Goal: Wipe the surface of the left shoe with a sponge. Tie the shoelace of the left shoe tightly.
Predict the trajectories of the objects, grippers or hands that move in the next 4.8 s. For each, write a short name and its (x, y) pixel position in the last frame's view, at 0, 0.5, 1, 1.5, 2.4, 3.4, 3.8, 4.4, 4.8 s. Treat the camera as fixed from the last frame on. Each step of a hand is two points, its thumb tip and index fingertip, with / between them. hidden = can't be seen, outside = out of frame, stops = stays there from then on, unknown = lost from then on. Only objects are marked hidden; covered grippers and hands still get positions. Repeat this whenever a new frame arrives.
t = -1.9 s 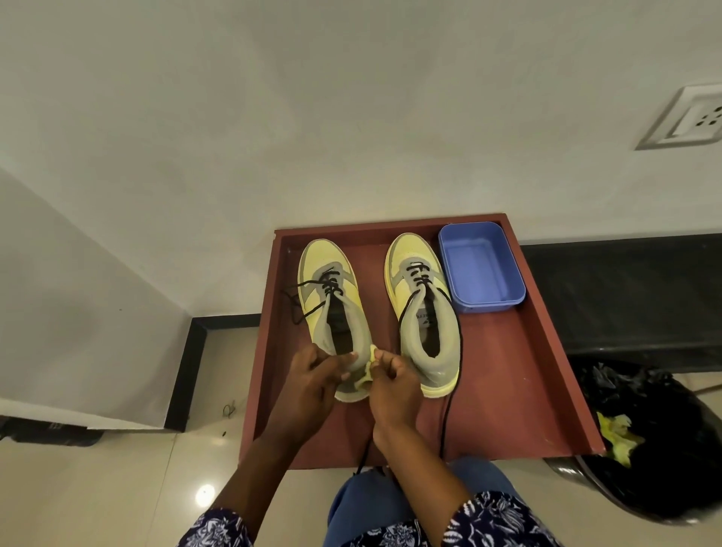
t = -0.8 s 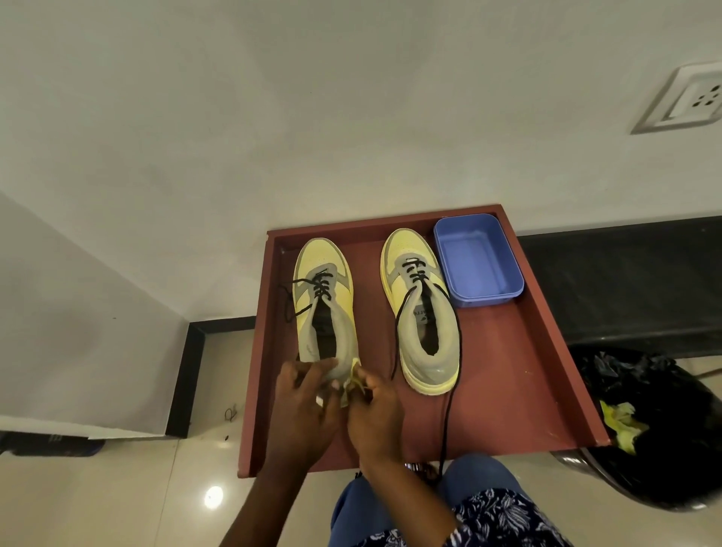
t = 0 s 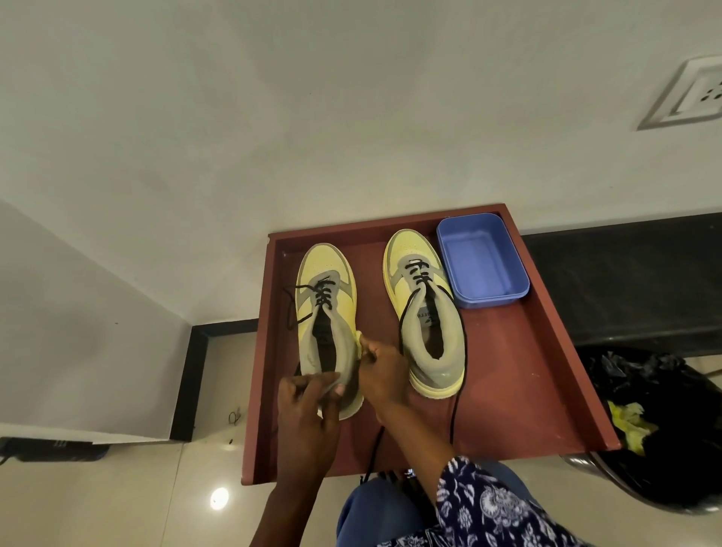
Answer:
yellow and grey sneaker: (327, 325) (327, 326) (331, 331) (339, 334) (340, 347) stops
small yellow sponge: (360, 343) (361, 358) (359, 334) (373, 382) (459, 301) (503, 268) (501, 271) stops
black shoelace: (320, 293) (320, 293) (320, 293) (320, 293) (320, 293) (320, 293) (320, 293) (320, 293) (330, 309)
left hand: (336, 389)/(334, 374) (333, 391)/(335, 374) (339, 397)/(346, 377) (349, 393)/(358, 379) (459, 315)/(460, 294) (490, 281)/(508, 274) (463, 275)/(472, 268) (391, 291)/(403, 277) (321, 329)/(319, 310)
right hand: (363, 357)/(353, 344) (363, 367)/(348, 356) (365, 342)/(353, 321) (370, 396)/(359, 379) (467, 311)/(466, 299) (503, 273)/(489, 276) (502, 270)/(498, 278) (405, 285)/(398, 296) (340, 320)/(338, 296)

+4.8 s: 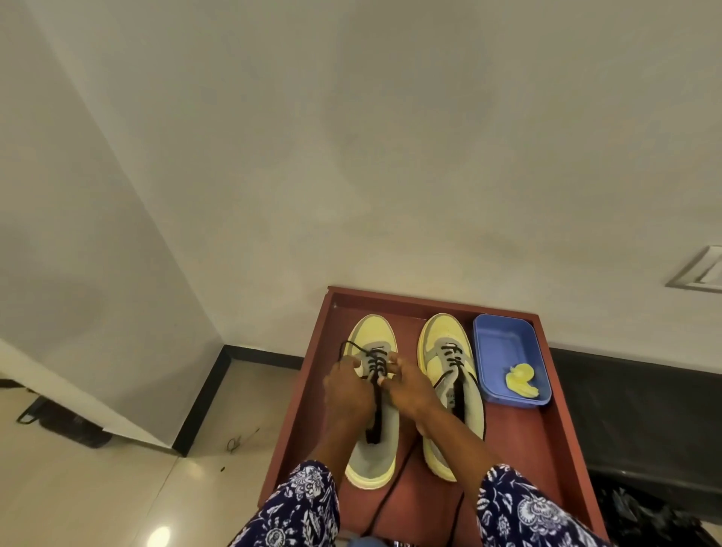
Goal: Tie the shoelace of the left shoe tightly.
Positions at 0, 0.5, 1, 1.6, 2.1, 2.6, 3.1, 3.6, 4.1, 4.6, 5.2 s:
yellow and grey sneaker: (373, 400) (373, 400) (373, 400) (373, 400) (373, 400) (373, 400) (373, 400) (373, 400) (370, 432) (371, 440) (371, 442)
black shoelace: (376, 367) (371, 367) (379, 373) (374, 364) (375, 363) (372, 361) (377, 359) (383, 369) (389, 383) (390, 354) (395, 312)
left hand: (360, 382)/(361, 364) (364, 369)/(361, 379) (375, 362)/(360, 374) (362, 360)/(361, 358) (360, 335)/(360, 341) (356, 340)/(348, 349) (370, 312)/(355, 327) (372, 321)/(364, 342) (372, 320)/(361, 344) (369, 263)/(371, 272) (388, 116)/(390, 115)
right hand: (380, 378)/(381, 357) (377, 374)/(375, 371) (390, 373)/(389, 378) (391, 329)/(385, 343) (394, 302)/(379, 315) (390, 283)/(373, 300) (392, 277)/(379, 290) (396, 302)/(388, 310) (401, 300)/(405, 309) (400, 238)/(398, 250) (426, 67)/(414, 85)

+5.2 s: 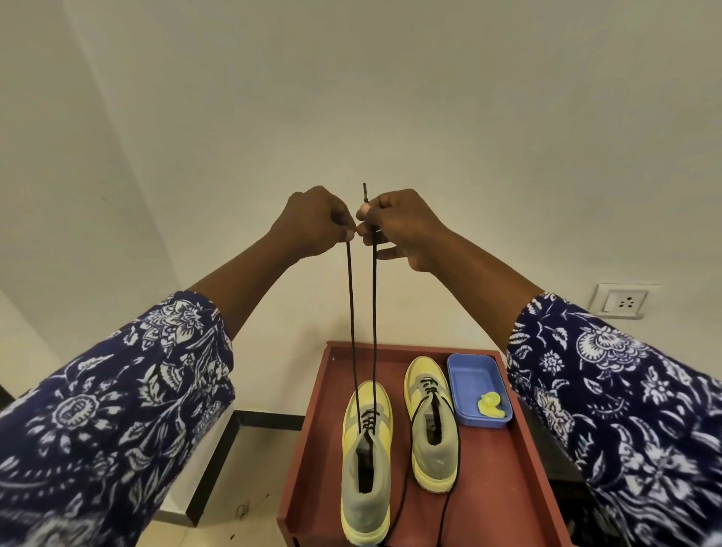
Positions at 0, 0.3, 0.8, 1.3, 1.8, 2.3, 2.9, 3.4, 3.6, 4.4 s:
black shoelace: (364, 329) (364, 326) (366, 323) (365, 323) (365, 323) (364, 323) (368, 412) (367, 417) (367, 420) (368, 425)
left hand: (350, 228)/(352, 227) (356, 218)/(344, 195) (360, 206)/(353, 195) (354, 190)/(358, 193) (347, 191)/(351, 191) (349, 191)/(356, 191) (333, 268)/(338, 271) (321, 372)/(326, 372) (322, 397)/(327, 396) (354, 423)/(351, 435)
right hand: (364, 209)/(359, 216) (364, 196)/(359, 201) (365, 197)/(364, 196) (364, 195)/(367, 195) (362, 193)/(366, 193) (359, 195)/(363, 195) (385, 270)/(387, 271) (393, 356)/(392, 356) (398, 378)/(402, 376) (381, 425)/(381, 430)

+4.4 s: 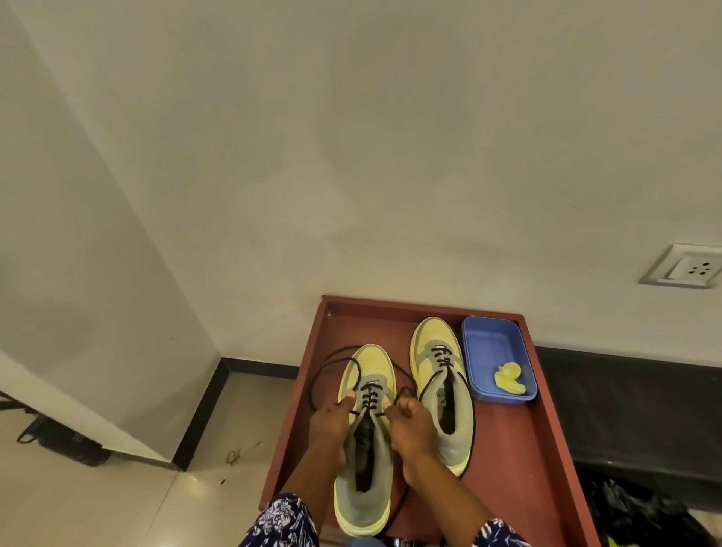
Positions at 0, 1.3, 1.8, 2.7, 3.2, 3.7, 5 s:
left hand: (352, 399)/(348, 412) (369, 398)/(377, 406) (371, 405)/(375, 404) (367, 394)/(367, 397) (364, 411)/(366, 401) (360, 398)/(369, 392) (365, 400)/(362, 402)
right hand: (385, 403)/(383, 409) (384, 410)/(365, 387) (376, 416)/(374, 414) (375, 405)/(372, 412) (375, 406)/(370, 415) (384, 398)/(375, 382) (385, 395)/(386, 387)

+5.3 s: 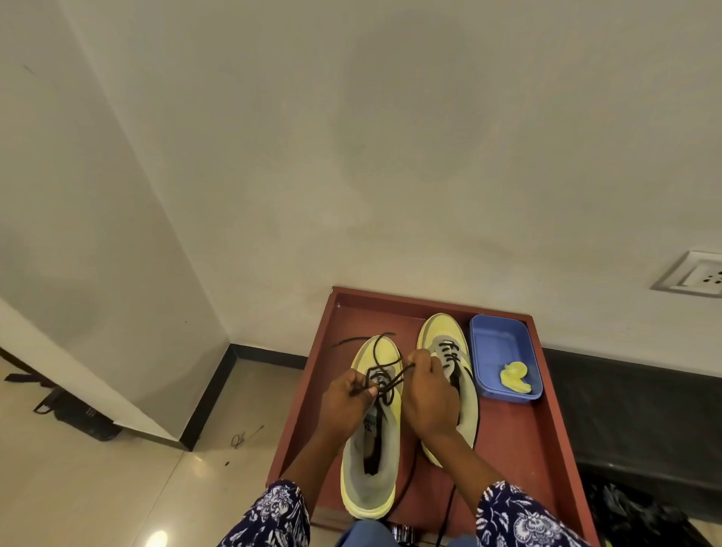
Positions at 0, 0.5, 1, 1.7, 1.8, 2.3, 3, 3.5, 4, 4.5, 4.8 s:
left hand: (372, 390)/(368, 393) (367, 385)/(370, 390) (368, 385)/(370, 390) (365, 387)/(368, 391) (364, 387)/(367, 391) (366, 393)/(367, 392) (364, 387)/(363, 397) (350, 393)/(347, 404) (369, 393)/(372, 392) (364, 394)/(364, 390) (361, 395)/(362, 393)
right hand: (410, 371)/(410, 361) (405, 360)/(403, 339) (410, 369)/(396, 342) (431, 370)/(423, 356) (425, 389)/(415, 380) (395, 401)/(387, 385) (399, 396)/(405, 386) (411, 404)/(412, 393) (393, 396)/(389, 393) (400, 397)/(394, 387) (405, 395)/(398, 392)

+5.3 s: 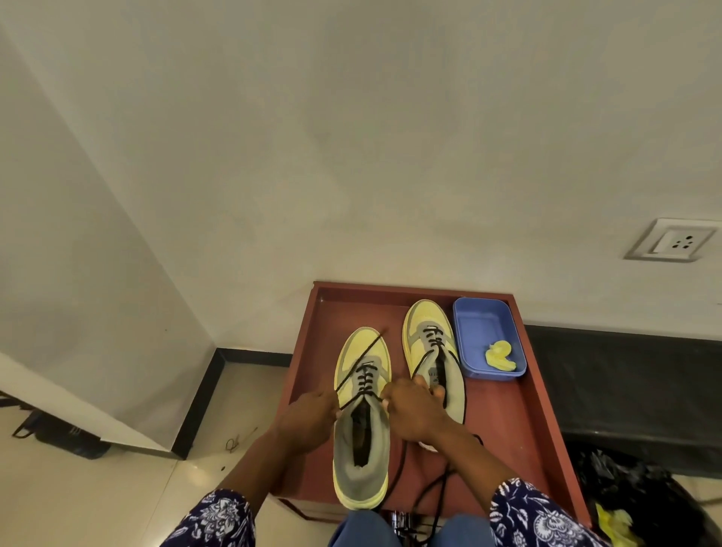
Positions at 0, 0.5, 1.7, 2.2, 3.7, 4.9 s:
black shoelace: (365, 389) (363, 382) (361, 375) (362, 375) (367, 378) (365, 385)
left hand: (343, 406)/(341, 411) (352, 366)/(362, 381) (355, 378)/(364, 372) (358, 375)/(368, 379) (360, 381)/(367, 377) (362, 392)/(362, 387)
right hand: (387, 400)/(385, 402) (369, 372)/(369, 392) (365, 380)/(360, 378) (361, 379)/(361, 377) (375, 384)/(370, 379) (376, 384)/(368, 378)

